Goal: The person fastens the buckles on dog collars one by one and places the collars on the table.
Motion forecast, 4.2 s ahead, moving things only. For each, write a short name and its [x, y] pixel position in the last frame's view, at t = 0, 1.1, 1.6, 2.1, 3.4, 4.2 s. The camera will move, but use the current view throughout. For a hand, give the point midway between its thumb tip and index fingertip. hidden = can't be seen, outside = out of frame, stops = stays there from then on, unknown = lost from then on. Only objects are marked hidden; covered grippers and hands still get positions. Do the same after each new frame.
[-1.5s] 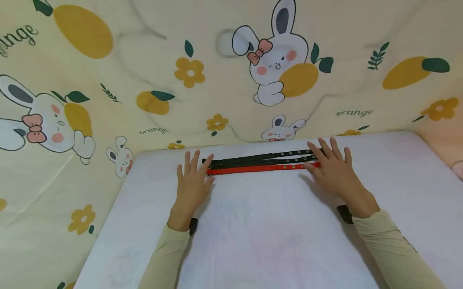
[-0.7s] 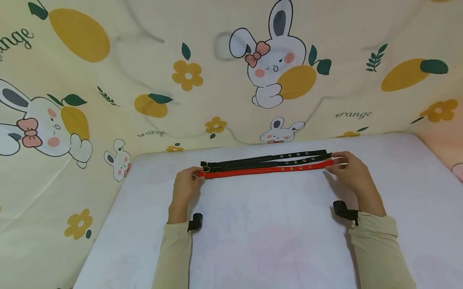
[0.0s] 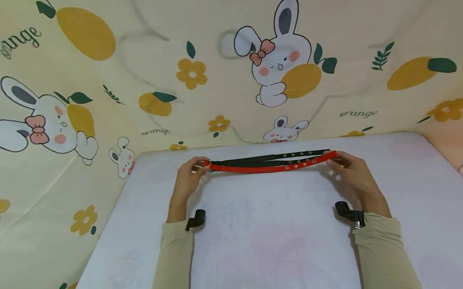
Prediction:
red dog collar: [269, 169] [265, 181] [266, 175] [267, 173] [265, 165] [267, 169]
left hand: [213, 163] [231, 149] [244, 151] [256, 157] [249, 152] [255, 155]
right hand: [329, 158] [301, 146] [279, 155] [267, 161] [276, 158] [276, 158]

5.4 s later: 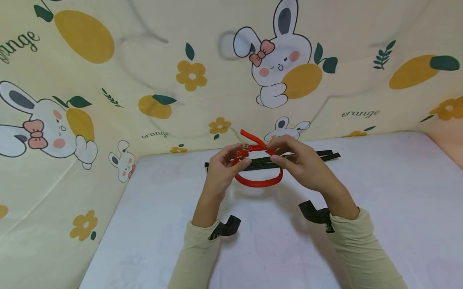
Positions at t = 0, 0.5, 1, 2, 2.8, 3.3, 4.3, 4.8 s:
left hand: [252, 151] [254, 151] [261, 155] [258, 156] [260, 154] [253, 149] [242, 147] [241, 144]
right hand: [274, 155] [271, 154] [268, 148] [272, 157] [266, 153] stops

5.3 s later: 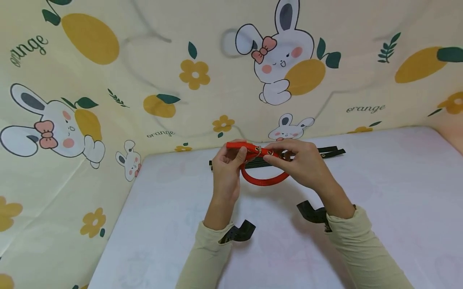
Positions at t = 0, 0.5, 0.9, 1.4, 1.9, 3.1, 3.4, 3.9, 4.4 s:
left hand: [249, 142] [242, 140] [259, 148] [254, 147] [245, 144] [254, 147] [264, 153] [264, 155] [261, 152]
right hand: [269, 155] [270, 153] [275, 145] [273, 149] [276, 148] [275, 151] [268, 148] [274, 147] [275, 146]

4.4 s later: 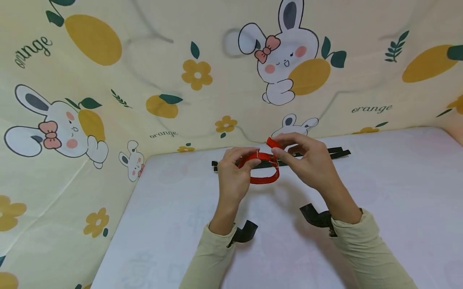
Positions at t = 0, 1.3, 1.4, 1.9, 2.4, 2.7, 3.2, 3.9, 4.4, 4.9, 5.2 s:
red dog collar: [263, 165] [262, 162] [263, 161] [264, 159] [264, 159] [265, 159] [272, 157] [268, 157] [266, 162] [255, 169] [243, 175]
left hand: [264, 153] [257, 146] [256, 146] [250, 144] [245, 144] [244, 143] [252, 147] [249, 147] [251, 161] [241, 167] [233, 174]
right hand: [278, 147] [273, 156] [275, 156] [278, 149] [281, 148] [282, 147] [289, 144] [289, 157] [286, 158] [273, 169] [259, 176]

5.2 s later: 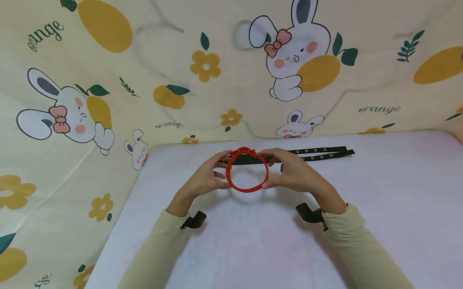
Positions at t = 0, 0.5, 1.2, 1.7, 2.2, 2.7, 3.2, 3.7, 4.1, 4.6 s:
red dog collar: [247, 170] [234, 182] [236, 185] stops
black dog collar: [279, 161] [279, 161] [279, 161] [279, 161] [279, 161] [279, 161] [283, 156] [287, 155] [288, 154] [290, 153]
left hand: [237, 168] [226, 179] [227, 183] [218, 173] [221, 164] [221, 162] [222, 165] [225, 165] [227, 164] [226, 156]
right hand: [263, 171] [250, 181] [253, 186] [276, 173] [337, 154] [357, 150] [346, 149] [342, 147] [342, 146] [345, 139]

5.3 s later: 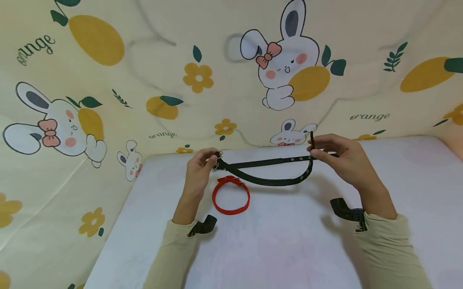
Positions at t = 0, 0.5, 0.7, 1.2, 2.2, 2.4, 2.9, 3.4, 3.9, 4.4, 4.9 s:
black dog collar: [271, 181] [267, 185] [266, 186] [266, 181] [273, 177] [271, 173] [270, 170] [268, 173] [261, 175] [258, 173] [257, 173]
left hand: [223, 154] [237, 151] [240, 154] [247, 157] [257, 163] [249, 157] [252, 158] [258, 165] [249, 155] [247, 159] [252, 161]
right hand: [315, 149] [286, 160] [281, 163] [273, 167] [268, 169] [273, 164] [276, 161] [271, 167] [269, 164] [271, 159] [273, 161]

